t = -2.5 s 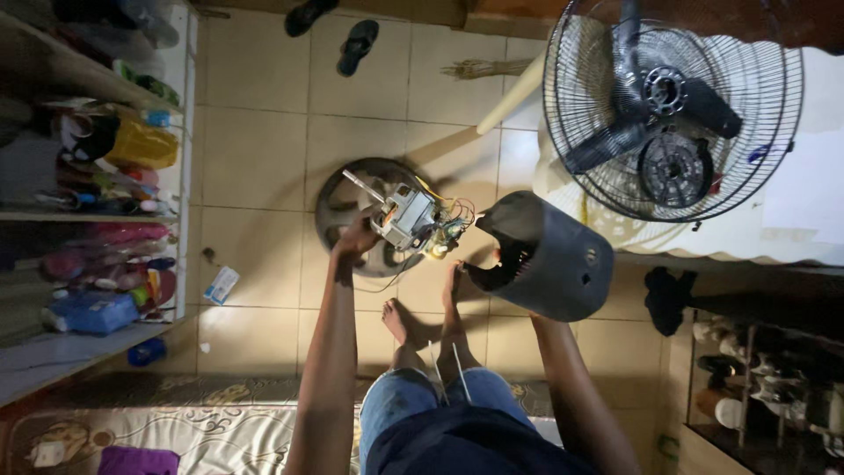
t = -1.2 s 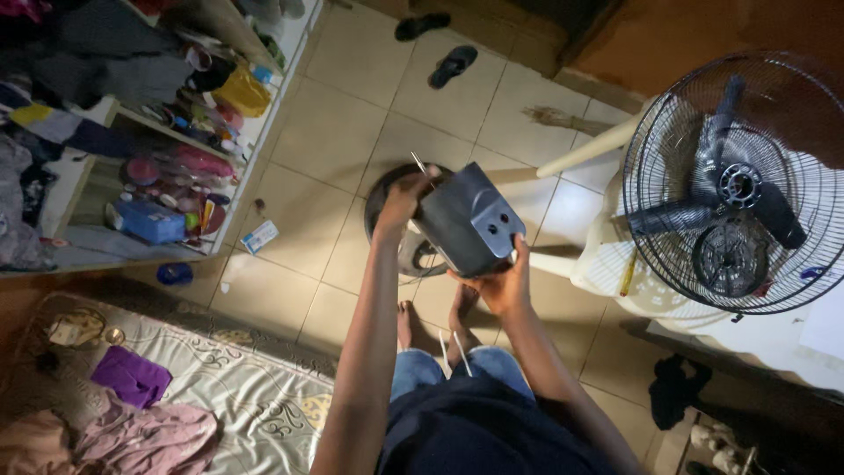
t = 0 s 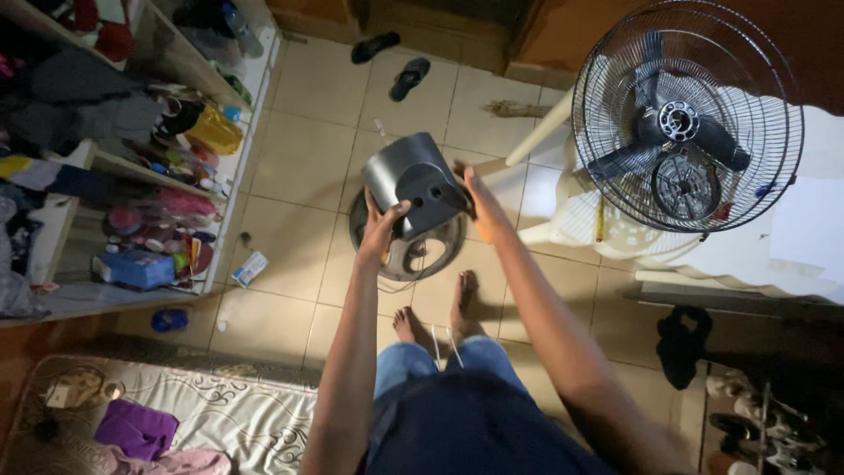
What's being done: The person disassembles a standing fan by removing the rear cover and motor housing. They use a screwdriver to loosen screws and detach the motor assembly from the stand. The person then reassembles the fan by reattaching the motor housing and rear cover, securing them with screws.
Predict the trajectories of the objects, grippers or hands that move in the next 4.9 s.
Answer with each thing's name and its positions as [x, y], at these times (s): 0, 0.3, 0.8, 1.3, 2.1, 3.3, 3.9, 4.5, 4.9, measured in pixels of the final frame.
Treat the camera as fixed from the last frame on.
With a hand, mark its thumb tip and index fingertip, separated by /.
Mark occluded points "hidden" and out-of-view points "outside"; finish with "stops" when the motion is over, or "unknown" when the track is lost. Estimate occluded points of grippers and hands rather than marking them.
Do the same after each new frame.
black plastic motor cover: [414, 183] [415, 187] [402, 184] [396, 193] [418, 183] [413, 203] [406, 226] [435, 265] [431, 277]
left hand: [404, 205]/[367, 187] [398, 202]/[382, 175] [387, 199]/[359, 177] [390, 207]/[351, 183] [401, 185]/[395, 193] [379, 269]/[398, 244] [384, 250]/[400, 237] [390, 300]/[450, 269] [389, 306]/[446, 283]
right hand: [468, 168]/[453, 158] [433, 180]/[444, 150] [430, 175]/[436, 154] [427, 196]/[428, 172] [452, 176]/[449, 176] [783, 287]/[784, 288] [781, 251]/[784, 250] [514, 314]/[513, 302] [453, 311]/[458, 297]

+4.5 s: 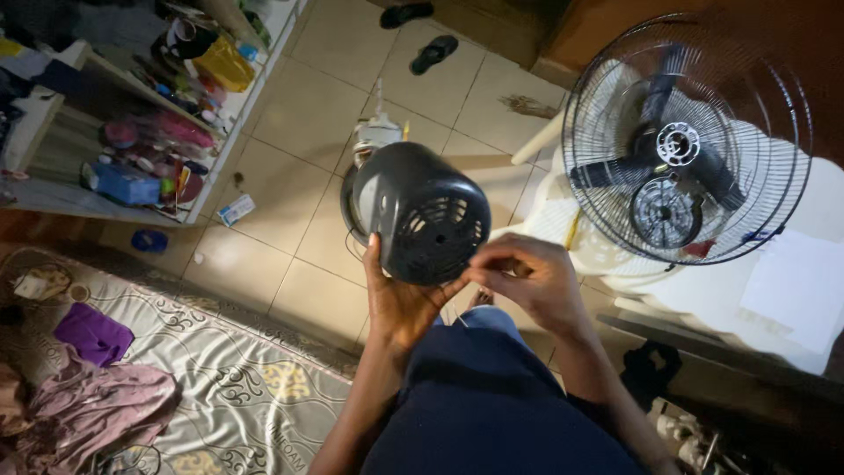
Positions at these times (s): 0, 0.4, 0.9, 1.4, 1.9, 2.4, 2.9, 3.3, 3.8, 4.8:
black plastic motor cover: [419, 214] [413, 224] [411, 223] [414, 219] [395, 223] [388, 223] [391, 216] [391, 215] [388, 216] [495, 334]
yellow-handled screwdriver: [572, 230] [572, 230] [572, 230] [572, 230] [572, 230] [580, 229] [500, 276] [468, 268] [432, 278] hidden
left hand: [368, 238]/[434, 222] [366, 243]/[426, 232] [365, 248]/[428, 233] [361, 248]/[423, 229] [344, 257]/[399, 229] [333, 257]/[390, 228] [340, 251]/[404, 224] [342, 250]/[405, 223] [340, 253]/[398, 224] [397, 285]/[436, 246]
right hand: [487, 275]/[488, 263] [426, 257]/[433, 244] [438, 259]/[438, 249] [448, 268]/[432, 251] [558, 267]/[554, 260] [570, 232]/[582, 237] [530, 291]/[528, 266] [485, 284]/[476, 258] [449, 309]/[439, 276] [523, 323]/[515, 319]

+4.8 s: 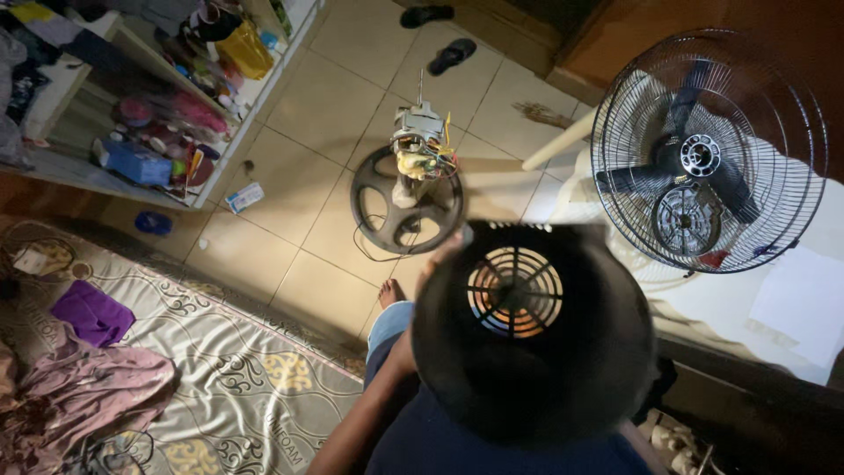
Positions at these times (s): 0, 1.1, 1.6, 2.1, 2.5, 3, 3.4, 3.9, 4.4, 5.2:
black plastic motor cover: [531, 332] [439, 230] [457, 213] [474, 248] [471, 247] [461, 247] [468, 243] [461, 251] [436, 180] [442, 143]
yellow-handled screwdriver: hidden hidden [555, 290] [603, 249] [608, 215] stops
left hand: [437, 279]/[471, 244] [427, 286]/[434, 268] [413, 242]/[462, 225] [438, 254]/[472, 261] [438, 256]/[461, 263] [446, 268]/[428, 257] [481, 300]/[422, 261] [469, 308]/[409, 267] [443, 237]/[387, 200] [446, 190]/[389, 141]
right hand: [540, 328]/[530, 324] [530, 296]/[518, 285] [559, 315]/[558, 277] [596, 258]/[601, 250] [599, 231]/[621, 226] [518, 249]/[492, 246] [531, 255]/[493, 255] [526, 278]/[505, 278] [496, 204]/[461, 202] [499, 148]/[461, 141]

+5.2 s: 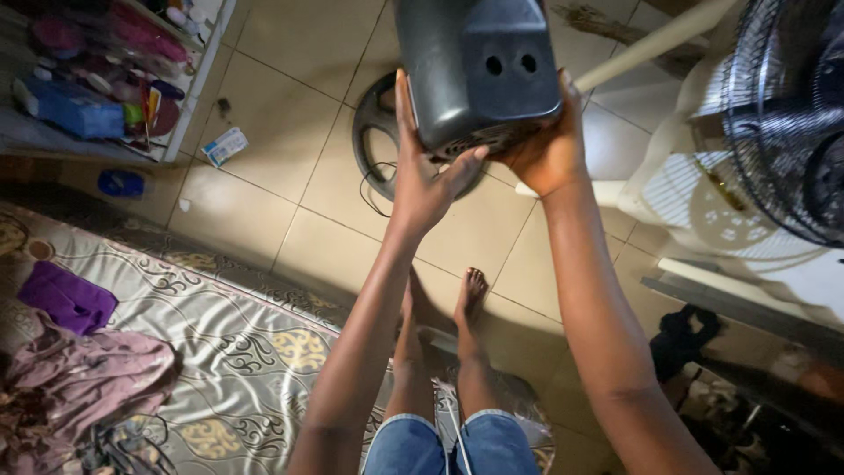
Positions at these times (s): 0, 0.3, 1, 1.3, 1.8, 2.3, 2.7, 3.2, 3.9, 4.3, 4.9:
black plastic motor cover: [477, 71] [481, 77] [480, 96] [478, 100] [477, 97] [473, 91] [480, 76] [499, 89] [500, 92] [498, 93] [507, 95]
yellow-handled screwdriver: [723, 190] [723, 190] [723, 190] [723, 190] [723, 190] [723, 190] [723, 190] [706, 194] [508, 188] [502, 183] [509, 180]
left hand: [485, 151]/[392, 73] [484, 145]/[393, 64] [478, 133]/[398, 64] [471, 132]/[395, 65] [468, 124]/[400, 57] [437, 102]/[391, 69] [451, 94]/[415, 71] [462, 107]/[437, 80] [477, 102]/[434, 83] [471, 109]/[438, 84] [480, 106]/[441, 74]
right hand: [575, 75]/[507, 64] [577, 71]/[505, 57] [574, 76]/[501, 61] [574, 78]/[500, 61] [570, 74]/[502, 55] [567, 71]/[504, 48] [627, 200]/[636, 195] [705, 208]/[709, 204] [511, 199]/[502, 195] [504, 197]/[493, 197] [505, 188]/[500, 191]

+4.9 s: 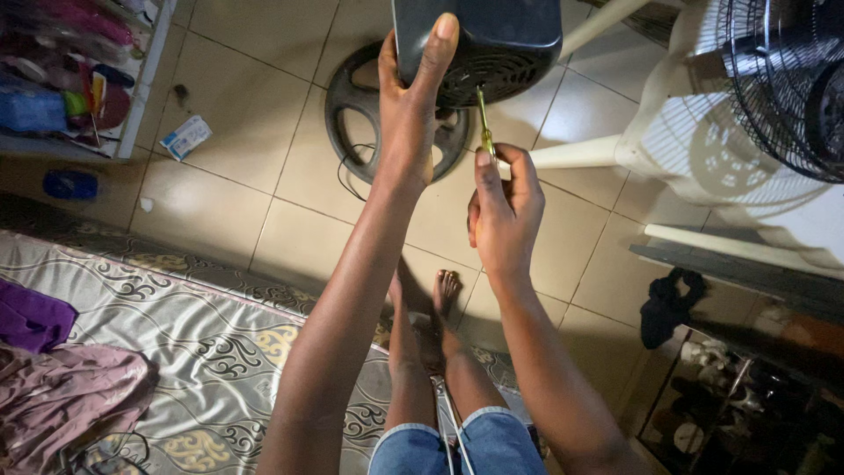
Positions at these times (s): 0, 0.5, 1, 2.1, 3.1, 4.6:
black plastic motor cover: [477, 46] [477, 43] [469, 37] [434, 35] [477, 18] [492, 12]
yellow-handled screwdriver: [485, 133] [495, 103] [530, 91] [513, 41] [518, 54] [507, 69]
left hand: [446, 56]/[401, 30] [429, 23]/[403, 26] outside/[411, 3] outside [437, 5]/[413, 3] [468, 17]/[427, 1]
right hand: [482, 155]/[478, 159] [492, 124]/[484, 132] [516, 114]/[527, 112] [492, 50]/[509, 51] [498, 61]/[515, 69] [510, 75]/[524, 83]

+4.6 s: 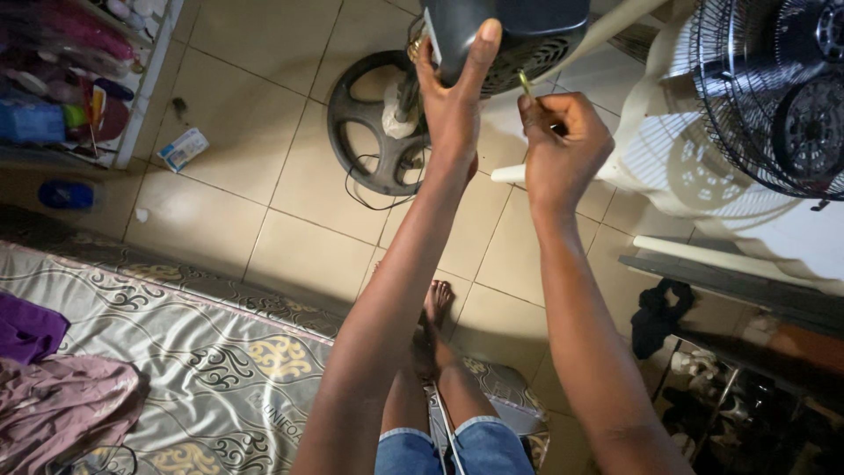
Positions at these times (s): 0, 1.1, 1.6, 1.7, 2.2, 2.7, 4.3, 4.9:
black plastic motor cover: [506, 40] [487, 36] [483, 37] [484, 39] [482, 38] [492, 42] hidden hidden
yellow-handled screwdriver: [529, 94] [515, 103] [512, 107] [511, 124] [505, 116] [529, 109] hidden hidden
left hand: [487, 45]/[443, 29] [465, 54]/[436, 38] [463, 63]/[420, 57] [463, 64]/[420, 53] [461, 62]/[422, 54] [456, 34]/[421, 37] unknown
right hand: [524, 98]/[537, 105] [524, 100]/[513, 119] [520, 105]/[521, 122] [512, 111]/[512, 124] [512, 107]/[504, 115] [529, 121]/[530, 104] [481, 30]/[498, 48] [472, 19]/[489, 31]

